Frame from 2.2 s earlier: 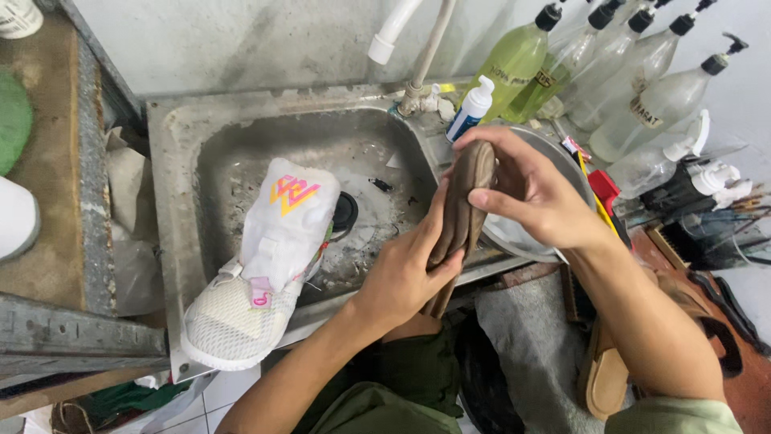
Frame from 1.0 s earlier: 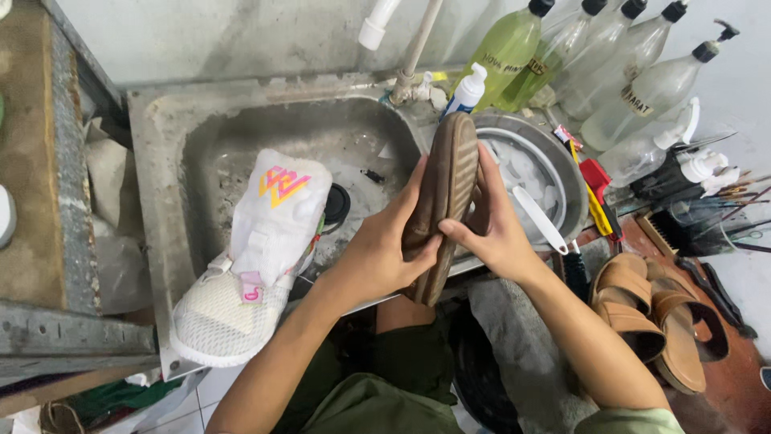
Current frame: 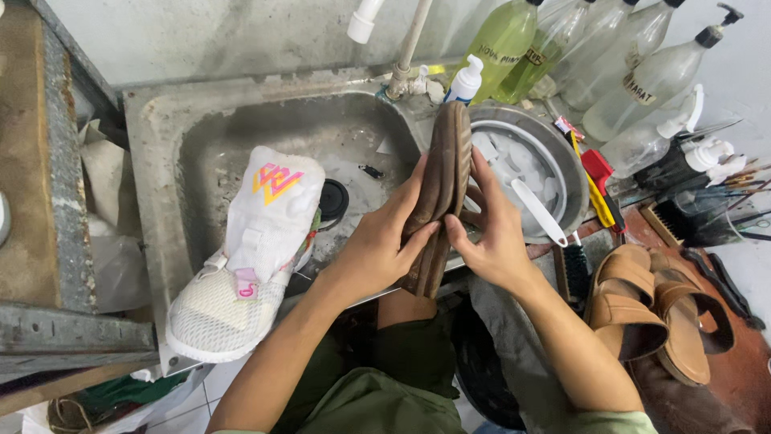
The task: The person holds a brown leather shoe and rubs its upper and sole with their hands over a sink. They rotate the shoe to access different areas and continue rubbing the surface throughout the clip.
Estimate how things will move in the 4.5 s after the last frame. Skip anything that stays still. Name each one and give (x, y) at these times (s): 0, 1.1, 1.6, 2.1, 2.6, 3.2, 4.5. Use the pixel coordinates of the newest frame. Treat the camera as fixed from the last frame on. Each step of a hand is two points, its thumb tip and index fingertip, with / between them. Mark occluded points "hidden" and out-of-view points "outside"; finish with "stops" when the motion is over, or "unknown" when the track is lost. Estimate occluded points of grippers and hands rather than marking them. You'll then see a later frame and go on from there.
brown leather shoe: (441, 195) (445, 214) (445, 211) (408, 167) (425, 146) (421, 146) (431, 180)
left hand: (440, 226)/(434, 156) (444, 230)/(452, 171) (442, 223)/(450, 167) (416, 188)/(374, 126) (430, 209)/(422, 182) (438, 200)/(404, 165) (416, 232)/(385, 253)
right hand: (448, 223)/(477, 156) (452, 236)/(466, 176) (453, 233)/(464, 177) (433, 259)/(439, 189) (440, 232)/(450, 169) (427, 248)/(449, 174) (535, 103)/(575, 48)

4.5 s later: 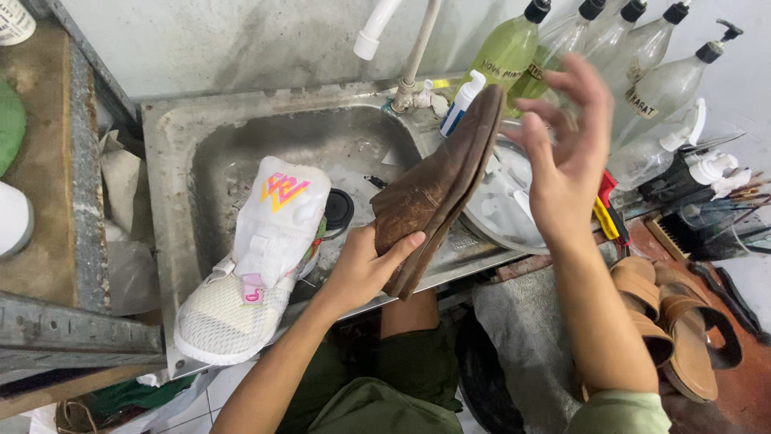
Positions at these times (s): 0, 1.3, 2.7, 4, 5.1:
brown leather shoe: (434, 190) (425, 169) (416, 151) (406, 159) (421, 175)
left hand: (419, 241)/(388, 261) (392, 196)/(419, 192) (433, 214)/(408, 199) (388, 204)/(397, 198) (379, 214)/(409, 205)
right hand: (531, 118)/(568, 67) (423, 300)/(419, 255) (422, 269)/(448, 191) (419, 275)/(435, 205) (438, 257)/(450, 202)

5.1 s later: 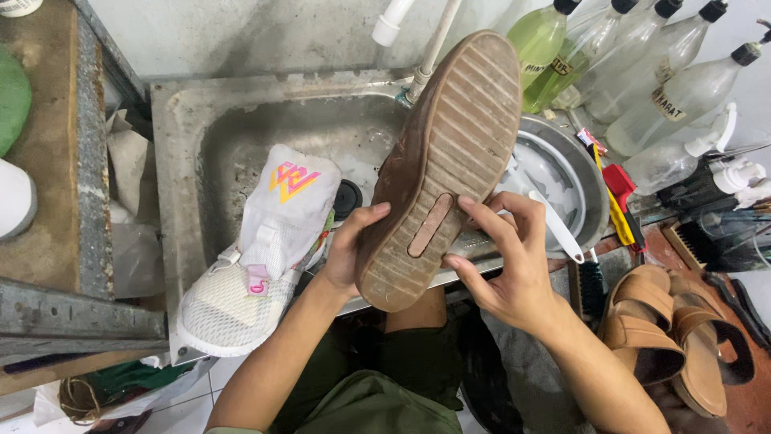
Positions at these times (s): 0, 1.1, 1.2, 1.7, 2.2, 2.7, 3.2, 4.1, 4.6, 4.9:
brown leather shoe: (438, 172) (428, 159) (427, 157) (473, 162) (488, 167) (498, 188) (477, 196) (438, 160) (420, 150) (417, 144)
left hand: (392, 211)/(423, 203) (422, 219)/(427, 197) (440, 228)/(430, 203) (448, 247)/(430, 188) (447, 243)/(437, 175) (452, 258)/(448, 188) (444, 254)/(434, 217) (432, 195)/(426, 186) (441, 209)/(411, 180) (434, 206)/(413, 188)
right hand: (452, 259)/(468, 203) (466, 248)/(465, 196) (455, 256)/(466, 192) (497, 211)/(551, 139) (553, 184)/(620, 105) (591, 183)/(610, 122) (564, 165)/(586, 106) (466, 246)/(500, 191) (425, 275)/(434, 219) (431, 273)/(465, 193)

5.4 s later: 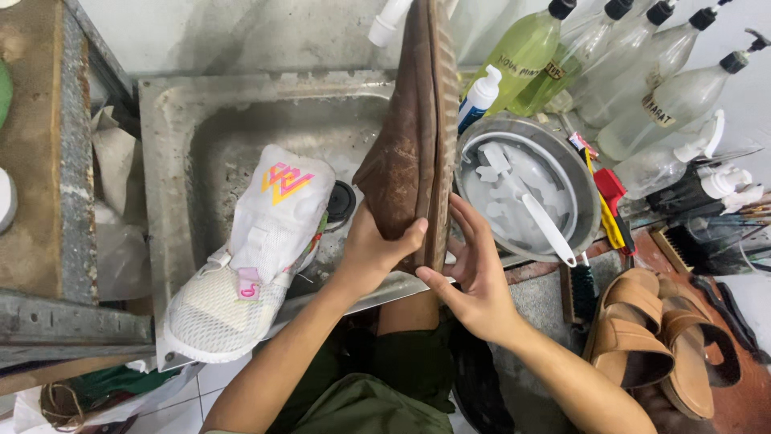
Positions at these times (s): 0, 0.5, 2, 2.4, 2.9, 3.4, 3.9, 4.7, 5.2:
brown leather shoe: (412, 145) (438, 171) (467, 178) (464, 227) (419, 198) (425, 201) (418, 199) (418, 200) (425, 200)
left hand: (444, 226)/(411, 191) (461, 233)/(431, 202) (440, 245)/(413, 185) (417, 241)/(439, 202) (422, 221)/(401, 158) (429, 239)/(410, 176) stops
right hand: (424, 277)/(456, 203) (459, 198)/(519, 121) (507, 179)/(574, 103) (564, 171)/(562, 120) (494, 180)/(528, 133) (454, 219)/(429, 211) (446, 201)/(429, 195) (442, 220)/(426, 199) (459, 225)/(458, 185)

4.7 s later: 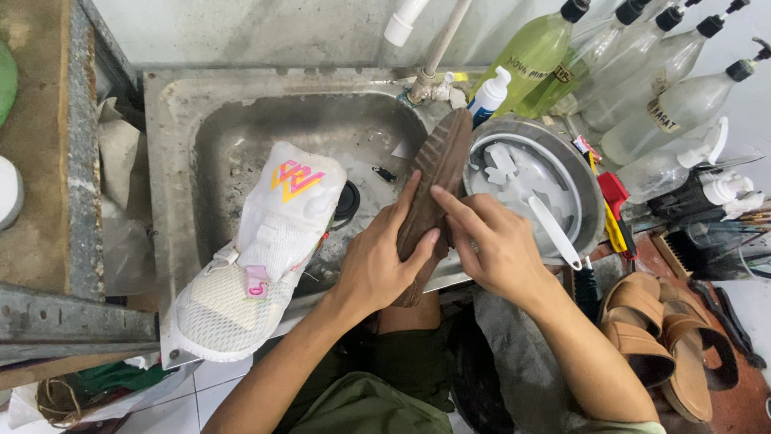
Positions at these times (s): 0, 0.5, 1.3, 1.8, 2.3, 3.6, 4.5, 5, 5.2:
brown leather shoe: (431, 203) (439, 202) (454, 207) (445, 209) (430, 205) (416, 207) stops
left hand: (437, 238)/(417, 175) (440, 238)/(423, 176) (452, 256)/(442, 186) (423, 225)/(415, 173) (456, 250)/(402, 161) (427, 216)/(403, 154) (439, 220)/(409, 149) (428, 224)/(411, 164) (423, 220)/(405, 162)
right hand: (454, 222)/(439, 201) (471, 228)/(472, 188) (477, 182)/(492, 118) (482, 187)/(508, 128) (457, 200)/(458, 179) (437, 221)/(446, 190) (437, 224)/(447, 191) (463, 231)/(481, 157) (468, 224)/(488, 157)

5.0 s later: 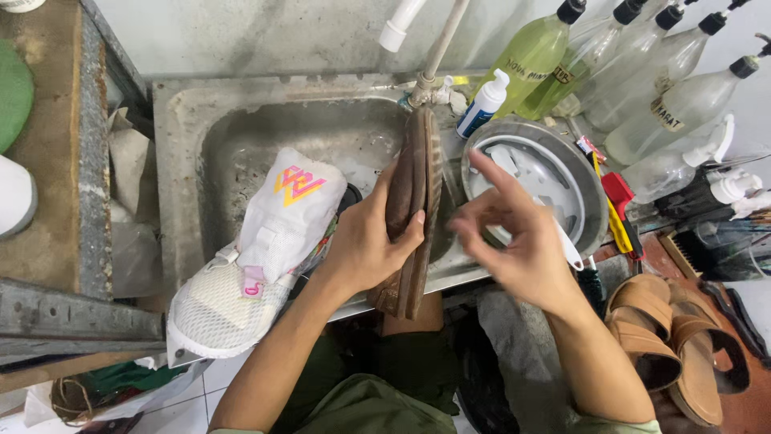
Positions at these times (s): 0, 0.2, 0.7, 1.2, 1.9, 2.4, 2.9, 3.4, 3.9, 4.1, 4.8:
brown leather shoe: (412, 210) (410, 210) (406, 207) (405, 218) (407, 221) (408, 224) (410, 222) (412, 223) (414, 223) (404, 203) (413, 178)
left hand: (422, 225)/(405, 166) (417, 221)/(399, 164) (411, 215)/(392, 162) (417, 220)/(386, 155) (421, 229)/(403, 164) (421, 232)/(402, 166) (422, 232)/(401, 164) (424, 229)/(404, 163) (425, 228)/(403, 163) (412, 208)/(379, 147) (427, 211)/(390, 163)
right hand: (456, 231)/(471, 158) (460, 223)/(478, 157) (436, 229)/(470, 147) (427, 223)/(431, 175) (426, 212)/(427, 164) (427, 217)/(428, 167) (426, 219)/(437, 207) (437, 222)/(442, 229) (434, 219)/(445, 204) (407, 260)/(423, 185) (425, 242)/(448, 173)

